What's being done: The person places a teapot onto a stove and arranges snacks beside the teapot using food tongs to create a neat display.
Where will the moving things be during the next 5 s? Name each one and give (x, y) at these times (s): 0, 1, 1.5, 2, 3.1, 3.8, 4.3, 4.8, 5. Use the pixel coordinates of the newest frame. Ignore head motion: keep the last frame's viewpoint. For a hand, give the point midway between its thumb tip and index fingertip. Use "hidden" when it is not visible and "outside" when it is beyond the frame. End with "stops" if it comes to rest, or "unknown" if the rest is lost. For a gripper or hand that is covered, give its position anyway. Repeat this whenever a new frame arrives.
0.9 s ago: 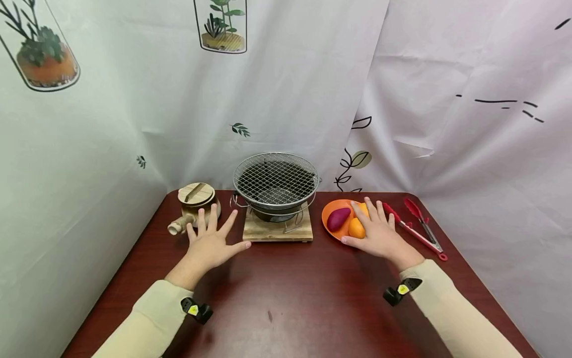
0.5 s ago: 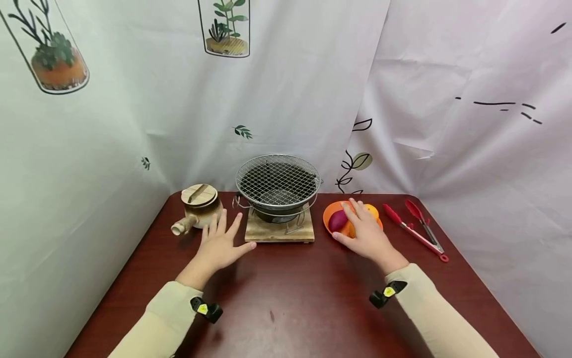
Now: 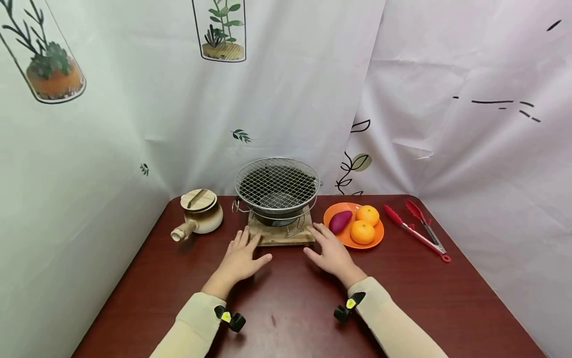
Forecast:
ceramic teapot with wooden lid: (202, 213) (202, 213) (202, 213) (202, 213) (202, 214) (201, 215) (197, 209) (198, 194) (198, 189)
left hand: (260, 245) (266, 256) (257, 249) (223, 226) (181, 225) (182, 229) (177, 223) (177, 207) (176, 202)
right hand: (303, 240) (283, 251) stops

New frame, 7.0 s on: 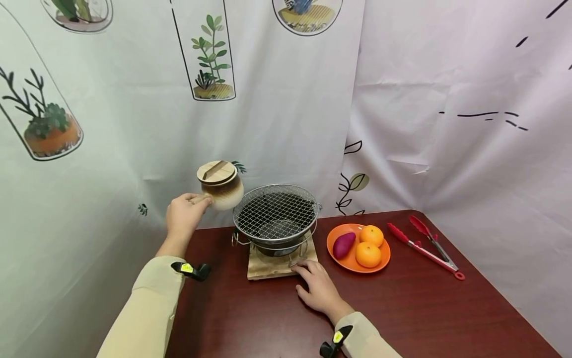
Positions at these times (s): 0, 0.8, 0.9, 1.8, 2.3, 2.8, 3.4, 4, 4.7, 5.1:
ceramic teapot with wooden lid: (222, 186) (245, 175) (246, 173) (265, 180) stops
left hand: (198, 199) (222, 184) (225, 184) (242, 189) (246, 192) (244, 190) (227, 182) (218, 204) (236, 242) (246, 257)

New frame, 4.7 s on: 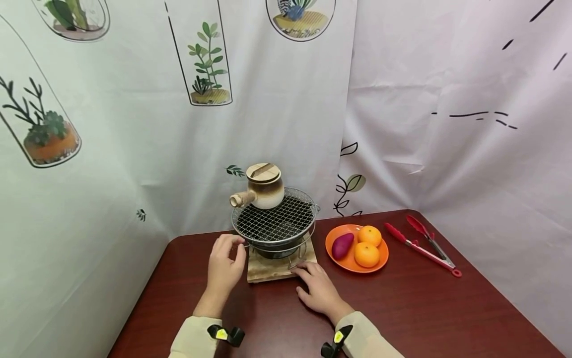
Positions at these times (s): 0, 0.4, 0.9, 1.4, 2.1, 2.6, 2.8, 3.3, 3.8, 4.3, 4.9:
left hand: (235, 245) (245, 260) (260, 276) (263, 281) (264, 284) stops
right hand: (290, 283) (290, 283) (290, 283) (290, 282) (290, 282) (290, 283) (290, 283) (292, 283) (318, 271) (348, 265) (357, 264)

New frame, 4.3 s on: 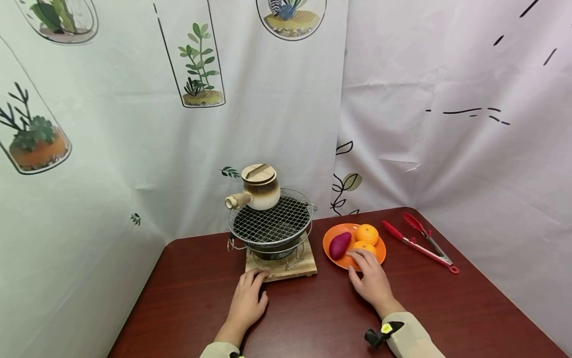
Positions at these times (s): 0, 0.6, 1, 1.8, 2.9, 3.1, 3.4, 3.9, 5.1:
right hand: (346, 264) (355, 263) (362, 260) (366, 259) (421, 249) (425, 248) (426, 247) (425, 248) (424, 252)

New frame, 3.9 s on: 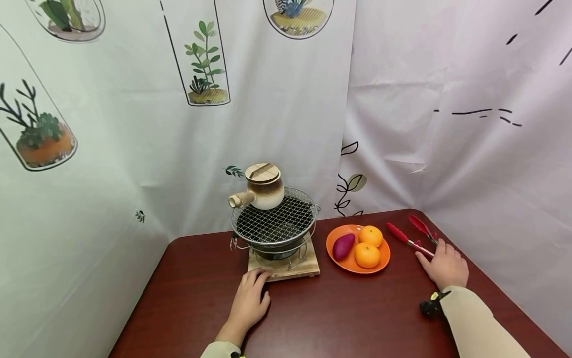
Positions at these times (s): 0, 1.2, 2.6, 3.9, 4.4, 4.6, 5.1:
red food tongs: (427, 245) (424, 241) (405, 245) stops
right hand: (431, 252) (429, 255) (412, 253) (410, 256) stops

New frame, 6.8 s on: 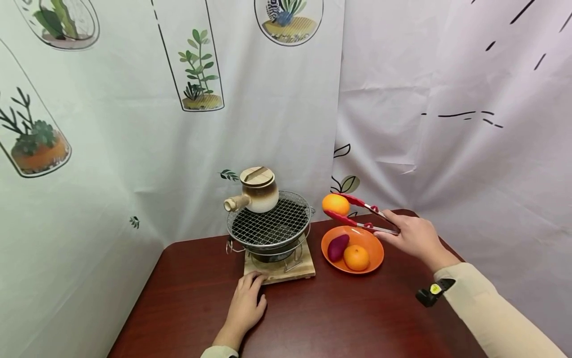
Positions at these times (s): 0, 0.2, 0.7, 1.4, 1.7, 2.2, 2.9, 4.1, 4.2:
red food tongs: (373, 219) (372, 218) (369, 221) (372, 227) (373, 230) (368, 225) (356, 220) (326, 208) (326, 206)
orange mandarin: (336, 206) (335, 206) (330, 208) (334, 215) (334, 217) (330, 213) (317, 210) (296, 201) (295, 201)
right hand: (379, 225) (378, 225) (374, 227) (379, 235) (380, 236) (374, 232) (360, 227) (329, 214) (327, 212)

